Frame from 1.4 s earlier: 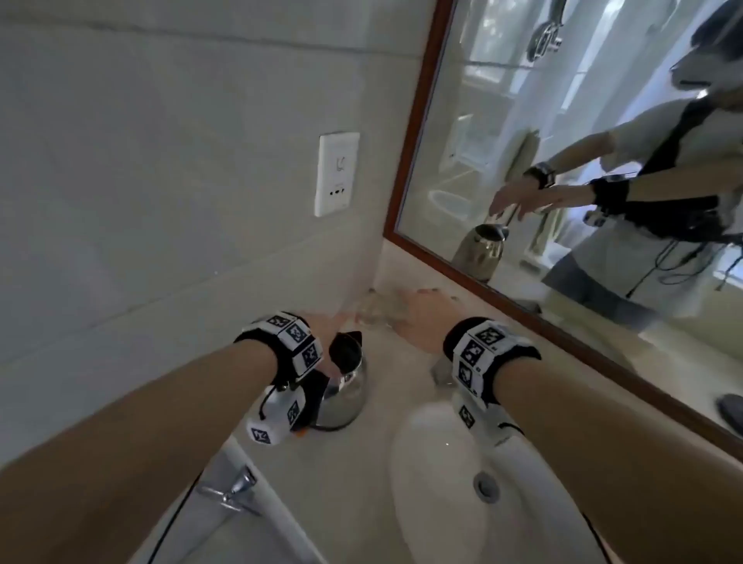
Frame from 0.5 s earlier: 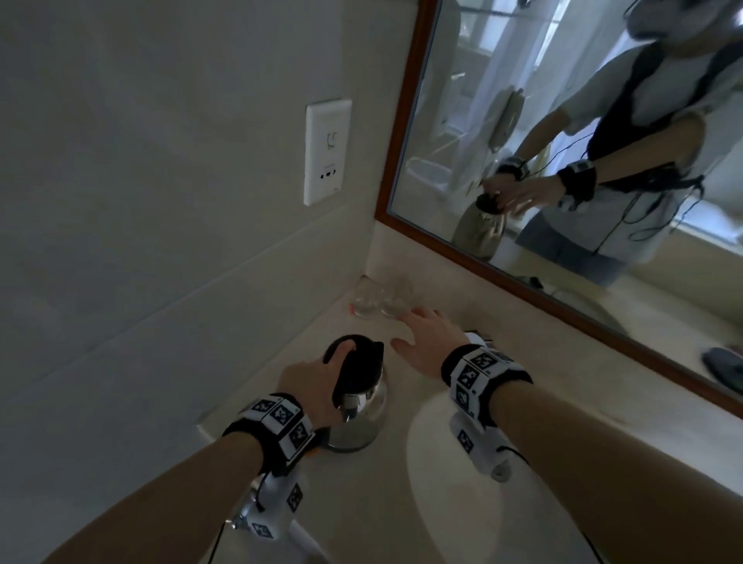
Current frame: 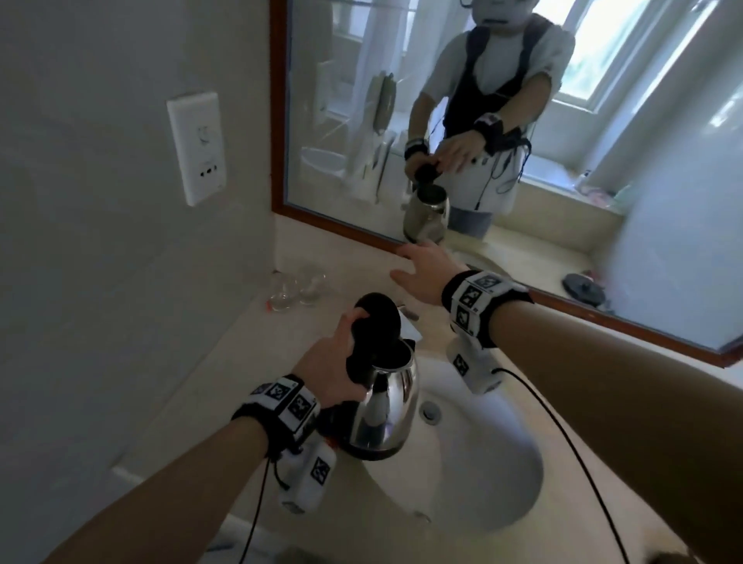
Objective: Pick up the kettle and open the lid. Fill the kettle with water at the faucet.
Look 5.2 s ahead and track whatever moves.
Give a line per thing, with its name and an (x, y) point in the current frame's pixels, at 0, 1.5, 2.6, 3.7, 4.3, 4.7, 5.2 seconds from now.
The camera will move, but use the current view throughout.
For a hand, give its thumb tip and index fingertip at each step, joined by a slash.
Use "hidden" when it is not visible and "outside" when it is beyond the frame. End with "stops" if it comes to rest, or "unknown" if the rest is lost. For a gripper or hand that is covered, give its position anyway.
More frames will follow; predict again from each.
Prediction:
stainless steel kettle with black lid and handle: (378, 395) (424, 359) stops
left hand: (366, 390)/(367, 313) (411, 370)/(399, 319) (413, 371)/(399, 321) (411, 371)/(396, 322) stops
right hand: (391, 270)/(399, 249) (415, 315)/(417, 320) (421, 319)/(419, 323) (416, 319)/(415, 319) stops

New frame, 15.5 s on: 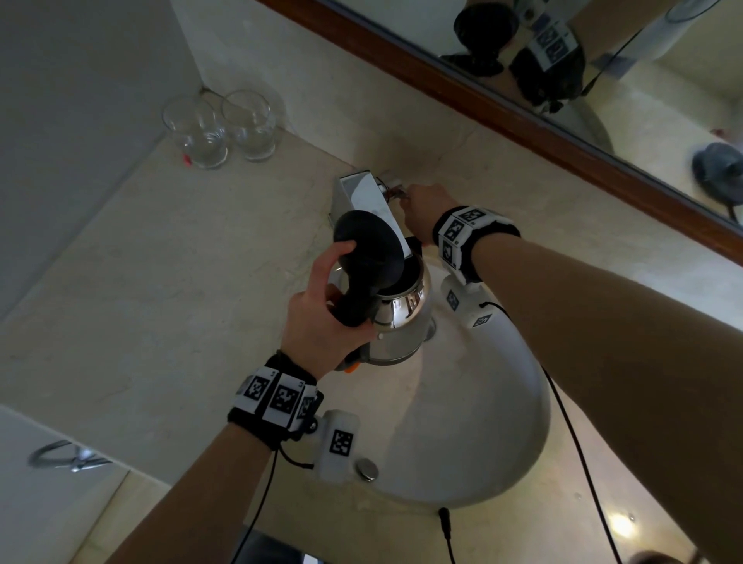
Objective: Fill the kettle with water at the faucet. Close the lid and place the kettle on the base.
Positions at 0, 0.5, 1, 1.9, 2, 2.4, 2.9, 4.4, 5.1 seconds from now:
stainless steel kettle with black lid and handle: (387, 302) (384, 302) (385, 302) (386, 299) (387, 296) (386, 295) (387, 295) (403, 326) (452, 376)
left hand: (376, 313)/(348, 243) (375, 315)/(346, 243) (377, 315)/(347, 243) (381, 312)/(353, 239) (382, 309)/(351, 235) (378, 309)/(348, 237) (379, 310)/(350, 239) (394, 351)/(386, 271) (444, 419)/(454, 347)
right hand: (411, 202)/(412, 206) (410, 203)/(411, 207) (410, 202)/(412, 208) (413, 204)/(413, 209) (414, 204)/(414, 210) (411, 203)/(411, 209) (411, 201)/(413, 208) (358, 405)/(350, 379) (361, 419)/(355, 407)

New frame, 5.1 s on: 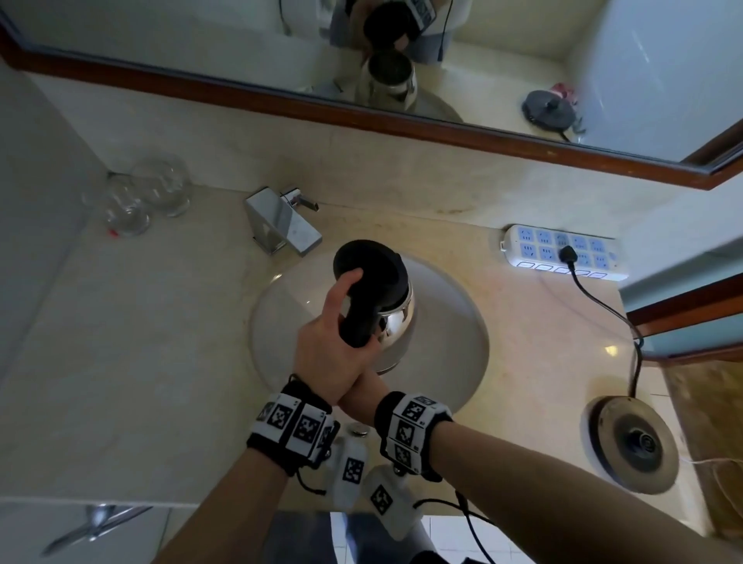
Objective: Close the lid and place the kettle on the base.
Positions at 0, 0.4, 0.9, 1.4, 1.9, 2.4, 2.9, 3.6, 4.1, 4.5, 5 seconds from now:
stainless steel kettle with black lid and handle: (376, 305) (396, 310) (444, 319) (481, 328) (579, 291) outside outside outside (741, 452) (725, 461) outside
left hand: (378, 334)/(356, 271) (403, 315)/(386, 275) (455, 283)/(460, 251) (498, 288)/(497, 262) (482, 342)/(506, 396) (659, 419)/(683, 443) (733, 534)/(734, 527) (693, 516)/(688, 512) (685, 506)/(702, 513) (682, 521)/(684, 525) (679, 520)/(703, 528)
right hand: (326, 371)/(320, 367) (345, 396)/(361, 403) (391, 398)/(405, 410) (427, 405)/(451, 418) (516, 373)/(530, 387) (646, 438)/(687, 455) (723, 549)/outside (690, 539)/(720, 555) (685, 521)/(716, 537) (682, 540)/(689, 539) (695, 542)/(709, 554)

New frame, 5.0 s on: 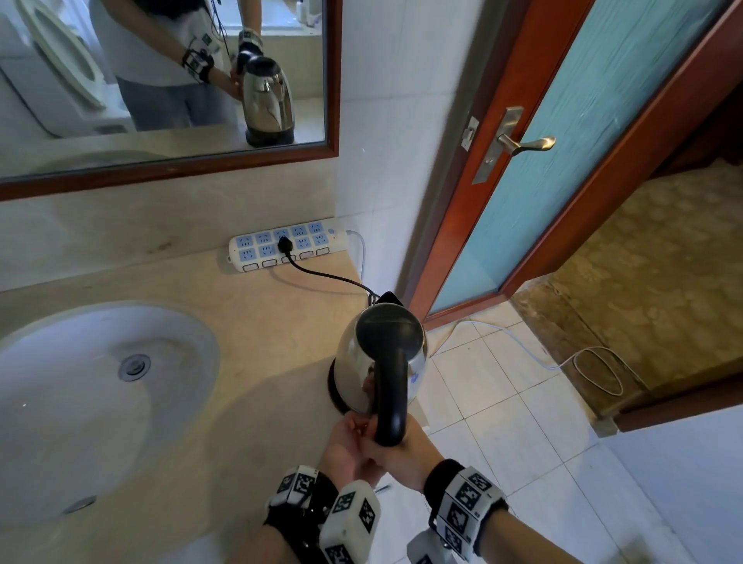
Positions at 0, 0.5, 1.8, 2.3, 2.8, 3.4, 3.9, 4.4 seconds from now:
stainless steel kettle with black lid and handle: (382, 358) (370, 350) (366, 358) (380, 373) (380, 370) (374, 359) stops
left hand: (367, 431)/(372, 428) (362, 416)/(363, 417) (359, 428)/(362, 429) (371, 445)/(376, 445) (372, 441)/(378, 445) (358, 426)/(363, 433) (355, 425)/(369, 433) (329, 449)/(322, 465)
right hand: (359, 445)/(366, 449) (350, 433)/(355, 436) (350, 445)/(351, 441) (365, 462)/(371, 460) (365, 461)/(370, 459) (357, 443)/(360, 441) (353, 444)/(361, 441) (387, 489)/(376, 429)

